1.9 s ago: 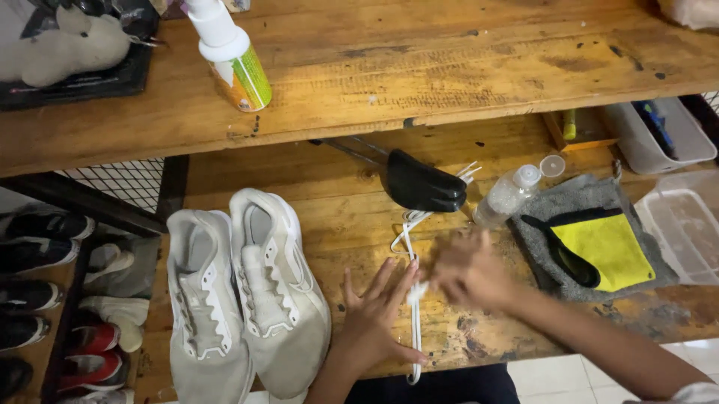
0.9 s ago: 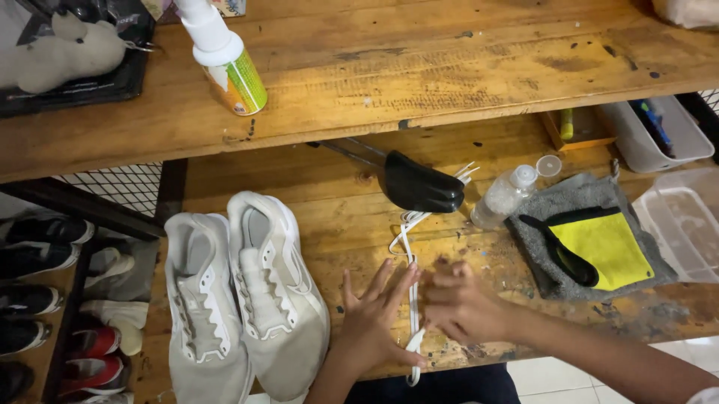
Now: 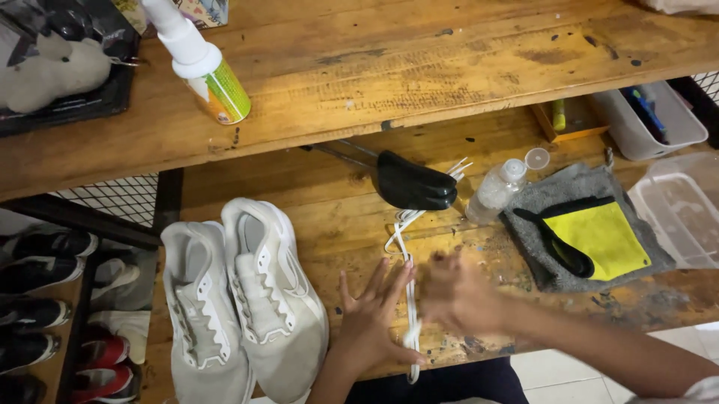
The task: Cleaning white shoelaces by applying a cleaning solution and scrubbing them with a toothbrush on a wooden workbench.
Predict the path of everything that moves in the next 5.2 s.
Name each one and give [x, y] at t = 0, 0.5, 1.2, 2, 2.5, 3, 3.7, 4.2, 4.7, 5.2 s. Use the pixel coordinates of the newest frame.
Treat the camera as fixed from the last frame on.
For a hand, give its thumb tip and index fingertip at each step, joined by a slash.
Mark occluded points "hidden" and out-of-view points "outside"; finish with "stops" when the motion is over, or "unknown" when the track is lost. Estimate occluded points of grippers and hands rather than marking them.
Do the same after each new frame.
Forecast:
white toothbrush: [417, 330] [422, 275] [422, 300] [420, 293] [420, 338] [421, 288] [419, 338] [424, 279] [417, 334] [420, 297]
right hand: [427, 295]/[426, 295] [432, 267]/[425, 273] [428, 298]/[427, 288] [428, 285]/[428, 285] [420, 301]/[432, 304] [430, 280]/[428, 279] [426, 296]/[428, 302] [418, 283]/[426, 268] [410, 316]/[422, 309] [420, 295]/[423, 288]

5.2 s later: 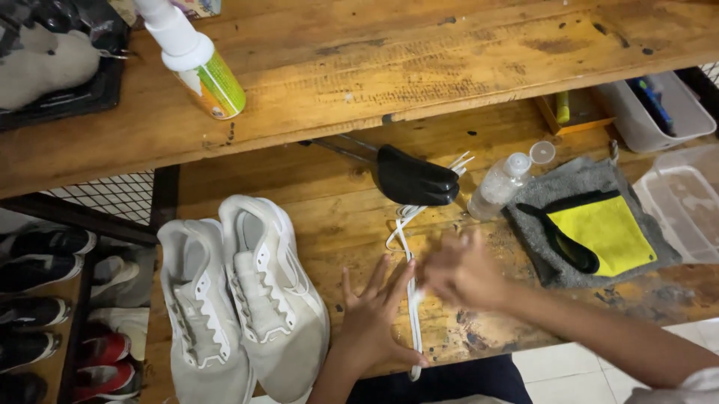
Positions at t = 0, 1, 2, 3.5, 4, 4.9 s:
white toothbrush: [421, 293] [416, 335] [444, 245] [413, 319] [412, 294] [407, 265]
white shoelaces: [411, 274] [410, 273] [411, 272] [412, 291] [413, 285] [406, 280]
left hand: [428, 373]/[409, 260] [426, 370]/[408, 259] [424, 366]/[394, 303] [430, 386]/[432, 387] [422, 384]/[423, 379] [375, 381]/[395, 401]
right hand: [421, 291]/[424, 284] [415, 313]/[420, 310] [440, 263]/[445, 245] [415, 323]/[410, 320] [415, 303]/[407, 292] [409, 272]/[400, 263]

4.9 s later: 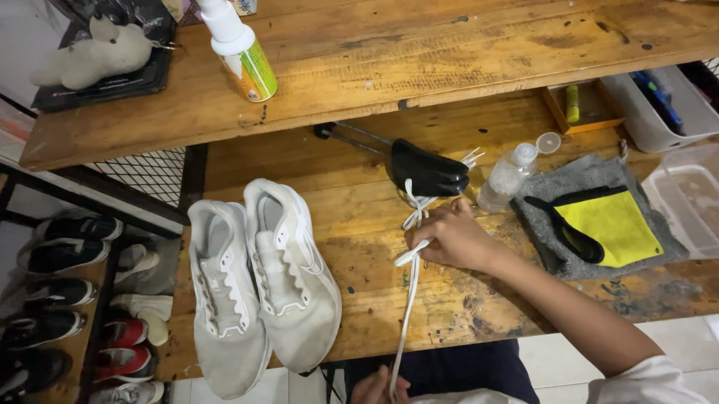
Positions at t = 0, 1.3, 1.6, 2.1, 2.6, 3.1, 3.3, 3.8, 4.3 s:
white toothbrush: [416, 250] [416, 252] [416, 251] [419, 253] [434, 231] [465, 261] [465, 267] [449, 281] [446, 285]
white shoelaces: [415, 269] [414, 275] [414, 273] [416, 269] [420, 257] [427, 247] stops
clear flip-cap bottle: [506, 177] [506, 177] [506, 177] [506, 177] [506, 177] [506, 177] [506, 177] [503, 197] [509, 196]
left hand: [382, 369]/[400, 388] outside [388, 403]/[389, 401] [415, 312]/[418, 296] [422, 311]/[422, 281] [464, 294]/[471, 300] [464, 298]/[473, 307] [448, 307]/[460, 320] [445, 311]/[458, 326]
right hand: [417, 257]/[409, 249] [420, 257]/[414, 250] [420, 258]/[415, 251] [424, 256]/[417, 248] [443, 246]/[433, 243] [488, 229]/[509, 211] [504, 188]/[554, 150] [505, 221]/[486, 185] [508, 213]/[480, 197]

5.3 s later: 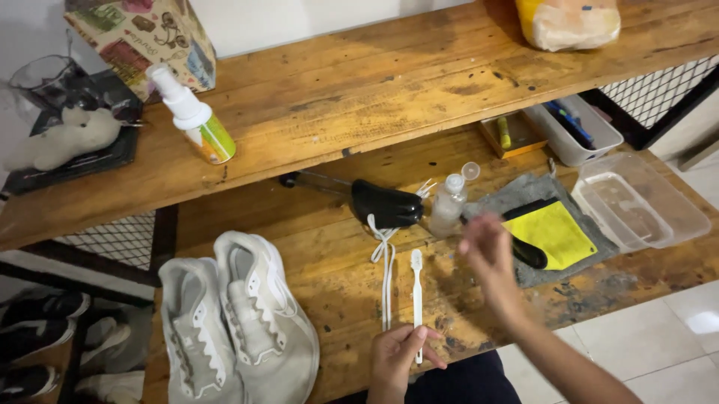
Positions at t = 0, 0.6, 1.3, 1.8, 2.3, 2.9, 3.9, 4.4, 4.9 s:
white toothbrush: [418, 303] [646, 197] [522, 250] [431, 289] [398, 289] [391, 324] [390, 298] [388, 320] [393, 278]
white shoelaces: [388, 276] [388, 276] [388, 276] [386, 292] stops
left hand: [422, 327]/[438, 337] [383, 323]/[387, 316] [369, 323]/[368, 296] [399, 345]/[387, 276] [400, 354]/[368, 262] [400, 359]/[369, 259] [399, 364]/[372, 257] stops
right hand: [462, 246]/[474, 223] [642, 203]/[635, 196] unknown

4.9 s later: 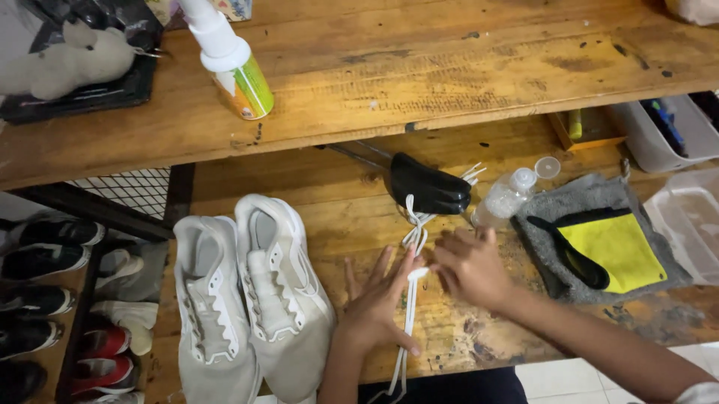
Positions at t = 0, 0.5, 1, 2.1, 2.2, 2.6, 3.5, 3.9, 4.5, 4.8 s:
white toothbrush: [425, 272] [418, 291] [415, 324] [420, 292] [416, 326] [416, 295] [424, 299] [516, 246] outside [559, 246]
left hand: [419, 365]/[407, 247] [415, 366]/[410, 248] [416, 365]/[411, 247] [419, 365]/[412, 245] [419, 366]/[411, 245] [421, 366]/[411, 244] [420, 365]/[410, 249] [424, 362]/[411, 247] [419, 346]/[398, 269] [408, 354]/[389, 297]
right hand: [437, 275]/[430, 278] [443, 278]/[435, 283] [444, 290]/[434, 293] [441, 283]/[432, 283] [445, 288]/[431, 292] [443, 280]/[434, 284] [442, 291]/[436, 289] [556, 268]/[551, 258] outside [584, 261]/[590, 259]

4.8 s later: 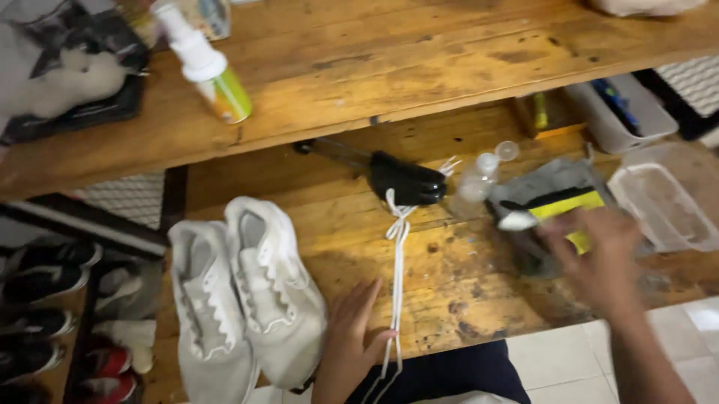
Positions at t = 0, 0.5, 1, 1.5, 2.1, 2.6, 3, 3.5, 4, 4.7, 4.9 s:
white toothbrush: [528, 222] [410, 288] [403, 310] [403, 308] [407, 260] [419, 244] [417, 263] [408, 291] [405, 294] [410, 266] [422, 249]
left hand: [395, 331]/[375, 279] [409, 347]/[393, 265] [406, 358]/[383, 261] [408, 361]/[385, 263] [398, 340]/[391, 325] [401, 309]/[394, 289] [419, 313]/[413, 234] [409, 327]/[403, 237] [409, 328]/[402, 237] [407, 330]/[403, 237] [410, 328]/[413, 245]
right hand: [551, 235]/[556, 231] [421, 285]/[422, 276] [422, 299]/[415, 301] [413, 301]/[418, 299] [417, 255]/[421, 253] [432, 242]/[439, 239] [427, 260]/[432, 254] [420, 269]/[422, 273] [425, 266]/[417, 274] [424, 258]/[420, 261] [424, 253]/[425, 250]

